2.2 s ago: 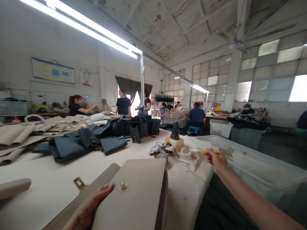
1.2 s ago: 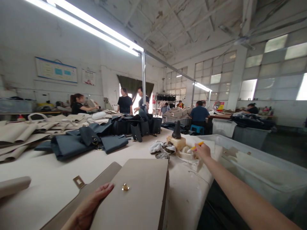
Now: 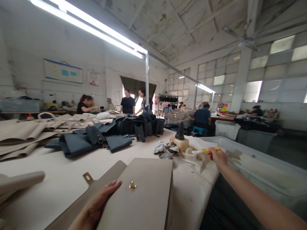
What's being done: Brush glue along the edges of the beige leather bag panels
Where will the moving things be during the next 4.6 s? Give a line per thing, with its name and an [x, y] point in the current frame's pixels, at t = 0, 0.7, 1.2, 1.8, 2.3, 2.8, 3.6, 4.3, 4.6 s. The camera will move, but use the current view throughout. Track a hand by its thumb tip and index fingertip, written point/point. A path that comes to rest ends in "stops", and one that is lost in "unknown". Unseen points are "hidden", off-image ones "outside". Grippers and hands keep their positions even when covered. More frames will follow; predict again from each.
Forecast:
beige leather bag panel with gold clasp: [136, 198] [129, 220] [142, 219] [152, 228] [154, 222] outside outside [153, 225] outside
yellow-handled glue brush: [208, 151] [217, 161] [271, 207] outside [234, 221] outside outside [226, 205] outside
left hand: [125, 184]/[126, 183] [126, 178]/[126, 177] [140, 147]/[139, 146] [148, 167]/[148, 167] [151, 166]/[151, 166] [151, 169]/[151, 169] [151, 172]/[151, 170] [152, 174]/[151, 173] [152, 174]/[152, 174]
right hand: [208, 147]/[208, 150] [218, 159]/[216, 158] [283, 209]/[267, 200] outside/[259, 224] [238, 221]/[232, 215] outside outside [226, 206]/[223, 204] outside

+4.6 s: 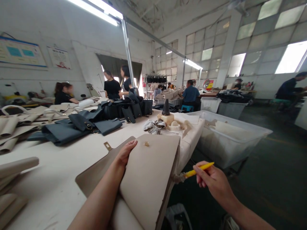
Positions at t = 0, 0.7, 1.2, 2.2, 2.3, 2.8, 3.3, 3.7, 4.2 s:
beige leather bag panel with gold clasp: [144, 178] [142, 181] [142, 181] [142, 172] [143, 170] [137, 154] [142, 158] [140, 175] [137, 178]
yellow-handled glue brush: [194, 172] [186, 216] [187, 221] [212, 136] [213, 134] [185, 136] [181, 142] [184, 142] [184, 142]
left hand: [140, 143]/[140, 143] [139, 143]/[141, 143] [139, 143]/[140, 143] [138, 142]/[139, 144] [138, 142]/[139, 144] [129, 139]/[129, 139] [133, 140]/[134, 140] [139, 145]/[138, 145] unknown
right hand: [194, 166]/[195, 172] [188, 206]/[187, 214] [190, 212]/[188, 218] unknown

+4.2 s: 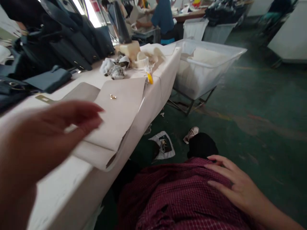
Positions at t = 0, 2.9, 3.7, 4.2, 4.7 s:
smartphone in brown case: hidden outside [180, 157] [192, 161] [197, 176]
right hand: [212, 180]/[206, 166] [204, 171]/[198, 161] [194, 137]/[177, 139] [197, 131]/[178, 144] [190, 130]/[183, 159]

